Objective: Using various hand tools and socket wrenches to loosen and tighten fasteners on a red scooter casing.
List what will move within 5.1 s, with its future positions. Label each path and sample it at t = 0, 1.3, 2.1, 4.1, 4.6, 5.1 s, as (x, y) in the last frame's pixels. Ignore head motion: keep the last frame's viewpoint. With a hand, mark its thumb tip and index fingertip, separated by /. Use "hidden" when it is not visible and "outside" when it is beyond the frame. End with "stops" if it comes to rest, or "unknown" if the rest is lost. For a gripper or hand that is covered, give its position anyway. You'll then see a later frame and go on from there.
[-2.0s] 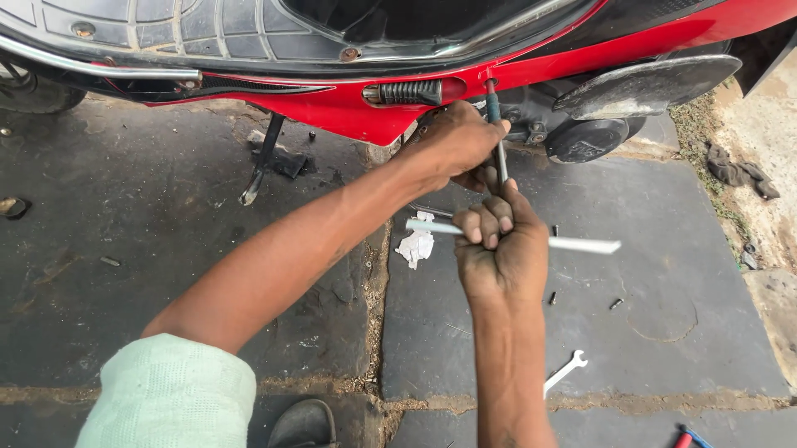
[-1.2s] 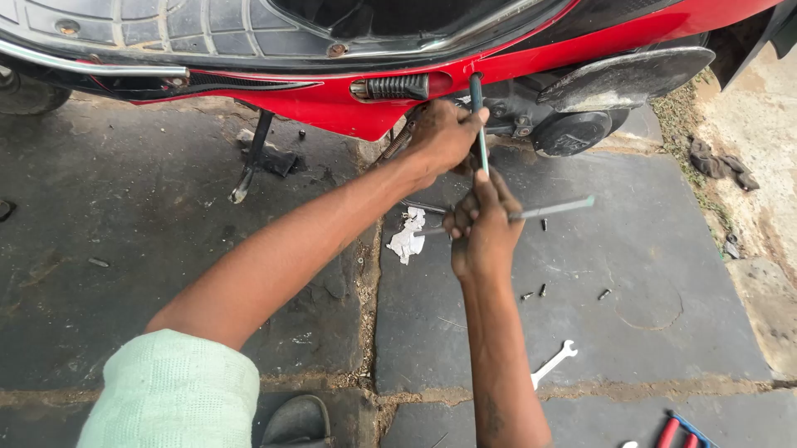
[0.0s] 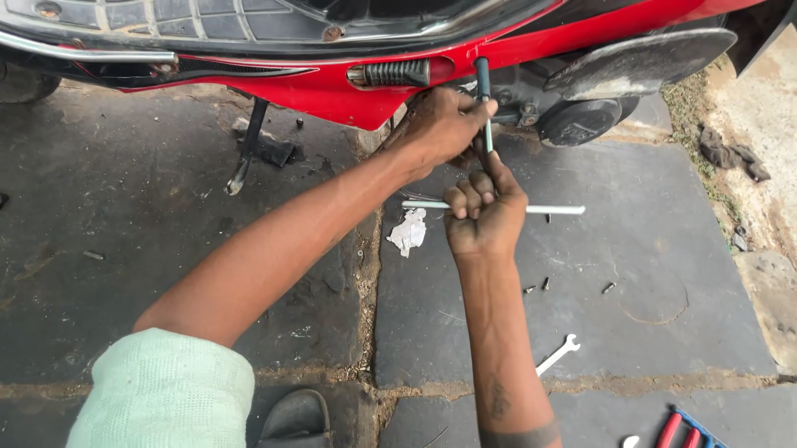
T-handle socket wrench with teal grip: (488, 134) (495, 306) (433, 314) (433, 314) (425, 298) (409, 268)
left hand: (493, 98)/(486, 130) (443, 67)/(437, 15) (422, 50)/(427, 2) (472, 103)/(464, 30) (470, 89)/(465, 20) (461, 68)/(465, 3)
right hand: (486, 153)/(476, 138) (523, 337)/(524, 358) (468, 47)/(478, 55) unknown

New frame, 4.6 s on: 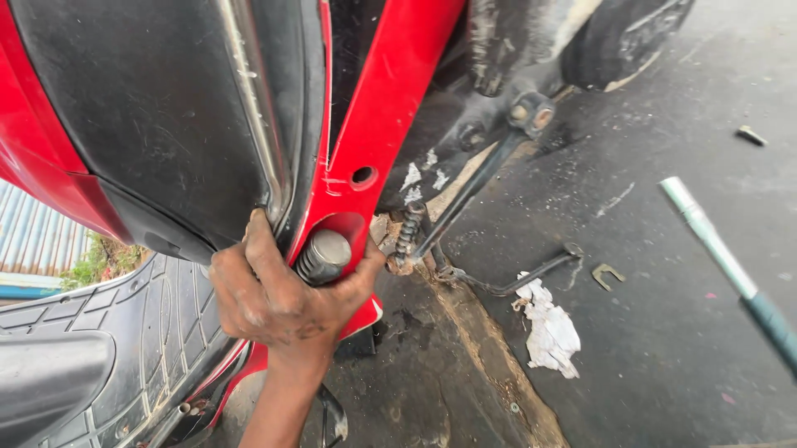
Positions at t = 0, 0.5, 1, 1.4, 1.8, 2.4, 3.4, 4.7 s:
T-handle socket wrench with teal grip: (691, 335) (594, 375) (464, 284) (387, 264) (363, 262) (357, 268) (385, 273) (321, 333)
left hand: (379, 228)/(260, 216) (347, 216)/(239, 204) (339, 207)/(231, 196) (322, 209)/(226, 194) (327, 209)/(226, 193) (334, 212)/(231, 194) outside/(314, 286) outside

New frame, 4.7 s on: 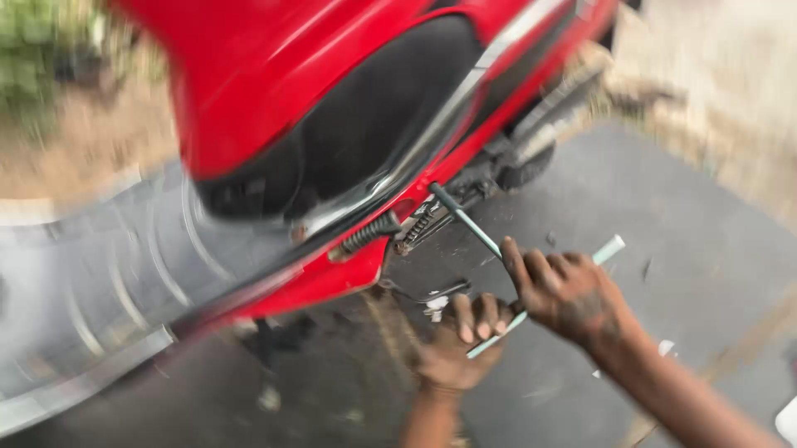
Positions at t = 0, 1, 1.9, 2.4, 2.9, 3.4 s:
T-handle socket wrench with teal grip: (478, 231) (503, 211) (501, 228) (507, 222) stops
left hand: (435, 332)/(463, 332) (517, 205)/(524, 221) (501, 195)/(509, 211) (505, 194)/(516, 210) (519, 202)/(529, 216) (516, 197)/(521, 207)
right hand: (532, 286)/(507, 242) (550, 292)/(565, 277) (578, 275)/(569, 266) (550, 264)/(551, 274) (556, 290)/(546, 300) (584, 254)/(555, 284)

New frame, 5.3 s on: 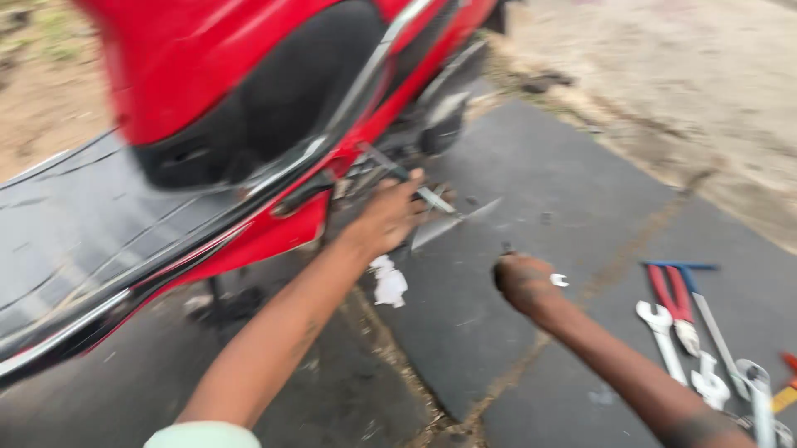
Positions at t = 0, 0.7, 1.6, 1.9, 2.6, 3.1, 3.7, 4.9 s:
T-handle socket wrench with teal grip: (421, 190) (407, 189) (403, 198) (426, 226) (399, 387) (378, 339) (378, 339) (390, 378)
left hand: (420, 173)/(427, 181) (405, 162)/(419, 168) (396, 165)/(411, 171) (423, 193)/(438, 210) (405, 411)/(393, 399) (346, 168)/(322, 133) (336, 174)/(305, 141) (377, 292)/(370, 261)
right hand: (508, 278)/(500, 273) (471, 228)/(471, 230) (443, 279)/(450, 259) (475, 287)/(471, 276) (454, 331)/(455, 321) (441, 278)/(441, 274) (390, 195)/(390, 188) outside/(344, 447)

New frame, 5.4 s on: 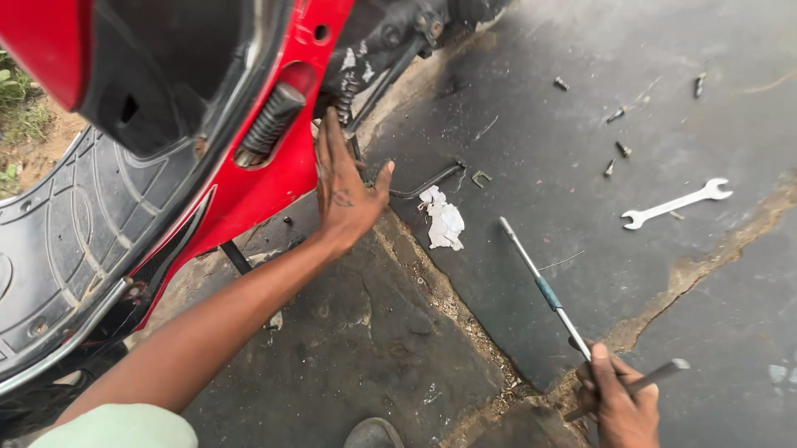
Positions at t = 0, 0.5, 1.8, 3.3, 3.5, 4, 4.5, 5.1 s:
T-handle socket wrench with teal grip: (562, 316) (612, 98) (477, 124) (475, 120) (472, 119) (476, 104) (478, 109) (461, 119)
left hand: (387, 162)/(324, 108) (406, 194)/(357, 151) (391, 141)/(387, 154) (389, 140)/(322, 108) (390, 141)/(324, 111) (405, 149)/(347, 117) (591, 180)/(586, 193) (570, 167)/(555, 181)
right hand: (598, 346)/(581, 344) (559, 293)/(534, 296) (488, 216)/(472, 214) (511, 145)/(502, 150) (509, 140)/(498, 146) (524, 109)/(535, 125) (582, 107)/(610, 142) (615, 38)/(607, 77)

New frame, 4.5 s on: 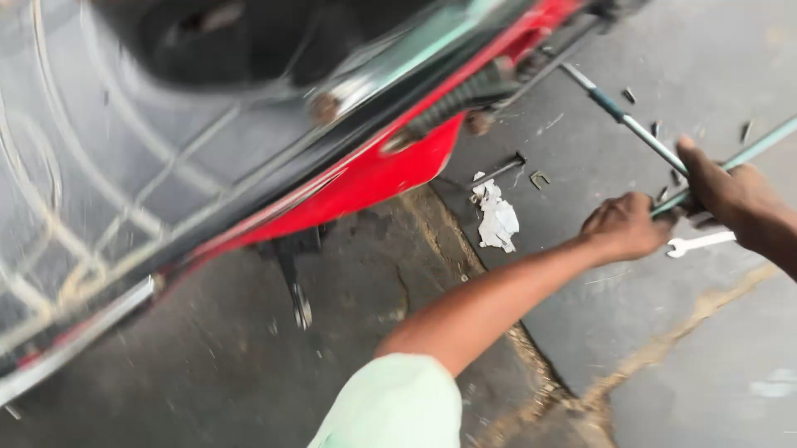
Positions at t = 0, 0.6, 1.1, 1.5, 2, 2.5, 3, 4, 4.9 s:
T-handle socket wrench with teal grip: (635, 127) (601, 127) (609, 138) (618, 151) (592, 146) (639, 123) (642, 140) (630, 146) (608, 156)
left hand: (675, 221)/(646, 227) (657, 203)/(622, 209) (680, 222)/(624, 231) (659, 222)/(638, 238) (650, 200)/(642, 179) (680, 147)/(676, 160) (679, 160)/(667, 176) (652, 150)/(645, 158) (619, 145)/(618, 156)
right hand: (690, 146)/(683, 184) (749, 88)/(728, 124) (740, 105)/(737, 150) (712, 135)/(714, 144) (702, 134)/(702, 146) (604, 221)/(631, 213) (737, 170)/(739, 171) (726, 202)/(656, 237) (663, 261)/(642, 251)

